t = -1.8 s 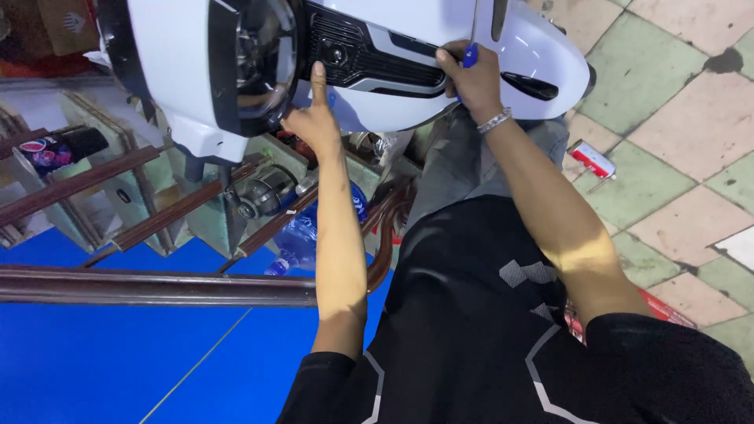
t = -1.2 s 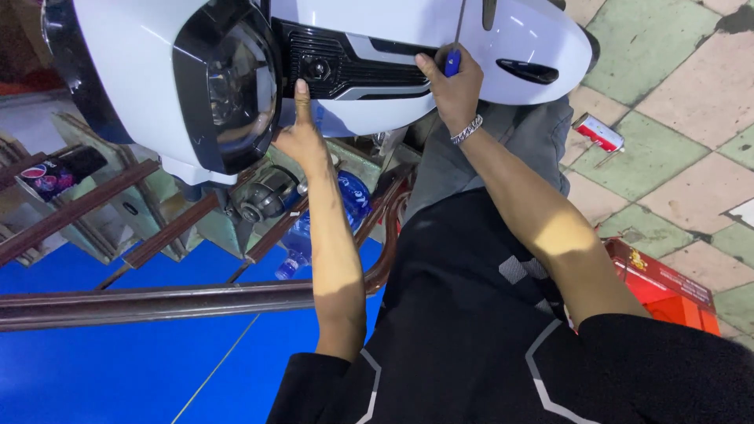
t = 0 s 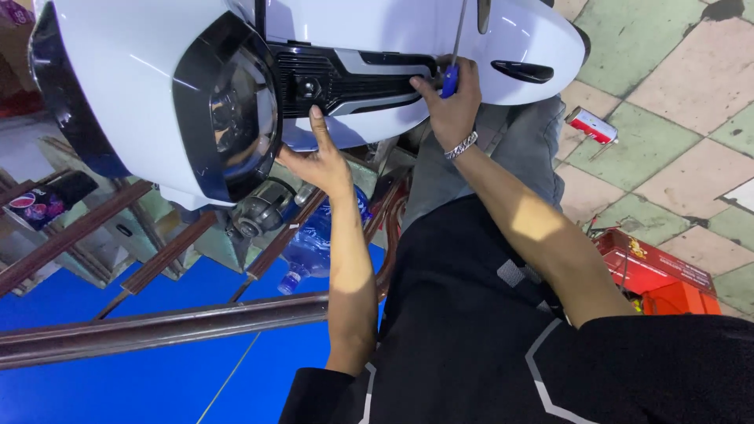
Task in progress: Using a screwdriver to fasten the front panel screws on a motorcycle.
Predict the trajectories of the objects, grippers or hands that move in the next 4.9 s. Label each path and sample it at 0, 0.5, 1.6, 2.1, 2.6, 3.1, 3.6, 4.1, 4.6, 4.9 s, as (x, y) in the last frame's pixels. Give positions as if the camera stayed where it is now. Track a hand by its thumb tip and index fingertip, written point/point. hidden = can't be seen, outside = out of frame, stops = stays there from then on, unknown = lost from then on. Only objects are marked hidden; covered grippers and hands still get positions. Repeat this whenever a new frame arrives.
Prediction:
blue-handled screwdriver: (454, 61) (452, 66) (429, 73) (435, 151) (377, 175) (351, 122) (357, 101) (355, 95) (353, 91) (344, 86)
left hand: (311, 112)/(265, 122) (318, 105)/(274, 119) (305, 97)/(263, 105) (323, 152)/(290, 159) (326, 184)/(328, 184) (330, 99)/(330, 98) (369, 28)/(367, 23) outside outside outside
right hand: (412, 77)/(439, 61) (419, 79)/(438, 76) (408, 80)/(414, 86) (432, 159)/(436, 140) (390, 193)/(386, 171) (351, 138)/(360, 134) (352, 119)/(364, 117) (349, 115)/(363, 114) (347, 112)/(362, 105) (338, 110)/(354, 101)

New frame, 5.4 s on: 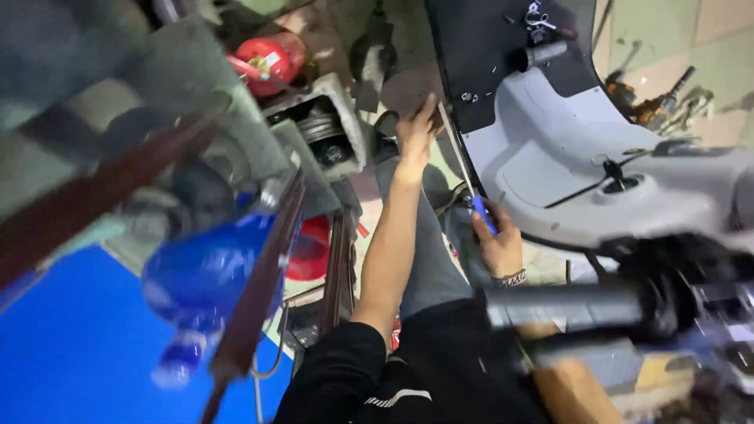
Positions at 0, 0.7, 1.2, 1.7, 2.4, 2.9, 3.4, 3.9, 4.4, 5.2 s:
blue-handled screwdriver: (470, 186) (646, 386) (746, 403) outside outside outside outside outside outside (671, 402)
small metal screw: hidden (591, 282) (695, 225) (691, 216) outside outside outside outside outside outside
left hand: (438, 92)/(431, 99) (635, 307)/(612, 289) outside (747, 284)/outside outside outside outside outside outside (555, 398)/(542, 352)
right hand: (475, 216)/(480, 204) (661, 414)/(649, 395) outside/(736, 409) outside outside outside outside outside outside outside/(673, 419)

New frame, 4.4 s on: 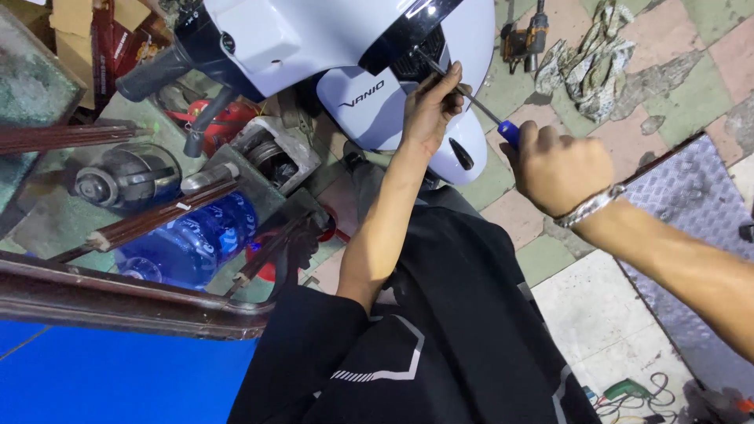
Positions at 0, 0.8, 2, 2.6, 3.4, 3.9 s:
blue-handled screwdriver: (491, 117) (449, 197) (354, 165) (345, 124) (354, 105) (346, 119)
left hand: (457, 70)/(457, 72) (193, 139)/(203, 127) (308, 145)/(303, 138) (330, 45)/(326, 41) outside (290, 77)/(294, 66)
right hand: (502, 142)/(534, 140) (470, 223)/(478, 222) (376, 215)/(380, 215) (337, 155)/(341, 149) (346, 129)/(354, 119) (347, 147)/(351, 132)

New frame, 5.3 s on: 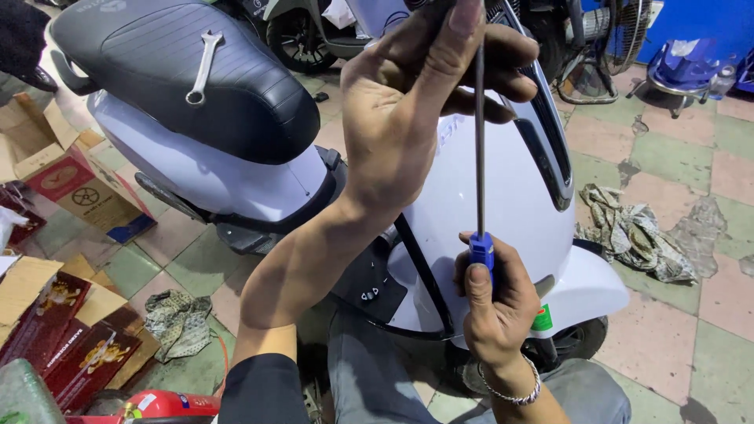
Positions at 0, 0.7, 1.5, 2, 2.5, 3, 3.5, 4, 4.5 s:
blue-handled screwdriver: (481, 188) (479, 179) (494, 181) (491, 190) (478, 186) (495, 188) (490, 188) (496, 180) (496, 181)
left hand: (465, 19)/(514, 41) (487, 88)/(501, 72) (494, 110)/(516, 100) (485, 101)/(501, 87) (473, 92)/(486, 71) (475, 86)/(479, 56) (472, 82)/(477, 44) (477, 68)/(485, 43) (482, 121)/(493, 109)
right hand: (477, 266)/(471, 239) (466, 270)/(473, 221) (492, 291)/(501, 260) (515, 268)/(475, 264) (494, 273)/(471, 260) (486, 281)/(510, 256) (493, 283)/(486, 268) (502, 266)/(485, 248) (495, 278)/(485, 256)

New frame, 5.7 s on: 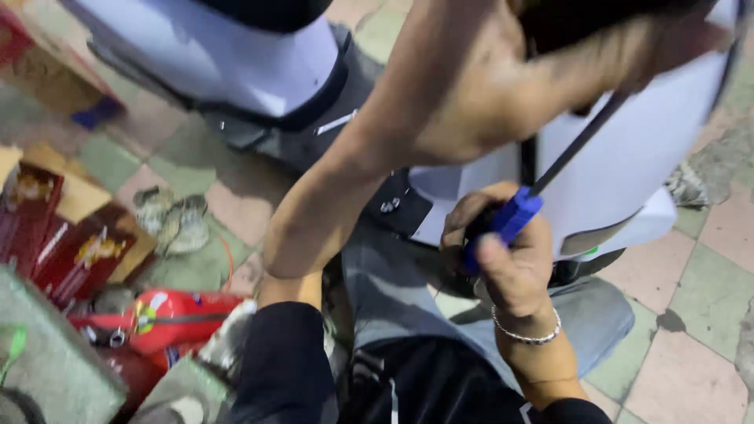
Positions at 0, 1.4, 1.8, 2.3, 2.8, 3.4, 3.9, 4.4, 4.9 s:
blue-handled screwdriver: (549, 177) (419, 227) (417, 229) (419, 241) (642, 338) outside outside outside outside
scooter front wheel with white fender: (624, 230) (624, 230) (624, 230) (624, 230) (624, 230) (576, 197) (631, 246) (687, 183) (687, 183)
small metal screw: hidden hidden hidden (364, 131) hidden hidden hidden hidden outside
left hand: (650, 78)/(608, 69) (374, 111)/(374, 105) (369, 119)/(368, 111) (365, 131)/(362, 127) (633, 321)/(594, 331) (644, 183)/(632, 182) (686, 285)/(673, 283) (687, 337)/(656, 338) outside
right hand: (487, 240)/(466, 220) (422, 267)/(425, 261) (421, 267)/(424, 261) (429, 282)/(430, 281) (648, 357)/(624, 330) outside outside outside outside

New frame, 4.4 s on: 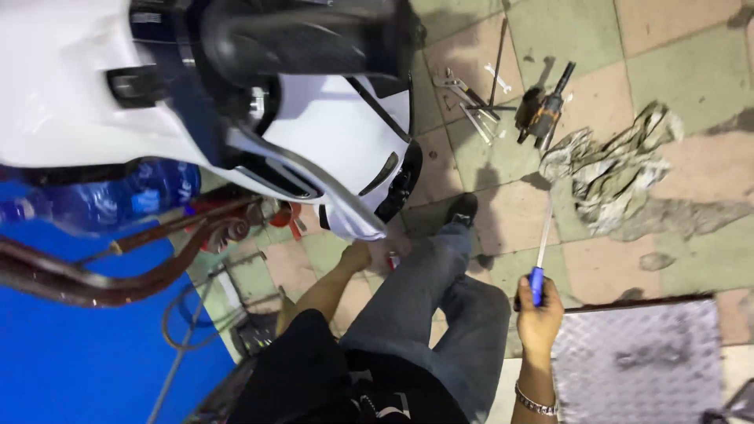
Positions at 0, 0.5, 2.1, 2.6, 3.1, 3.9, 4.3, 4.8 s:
blue-handled screwdriver: (542, 247) (518, 233) (371, 108) (358, 111) (348, 101) (355, 104) (353, 104) (356, 96)
left hand: (371, 258)/(370, 251) (437, 169)/(437, 172) (317, 147)/(327, 132) unknown
right hand: (524, 282)/(524, 287) (551, 268)/(540, 270) (402, 139)/(400, 121) (389, 132)/(383, 114) (382, 114)/(368, 107) (403, 129)/(390, 110) (391, 114)/(381, 130) (408, 118)/(386, 114)

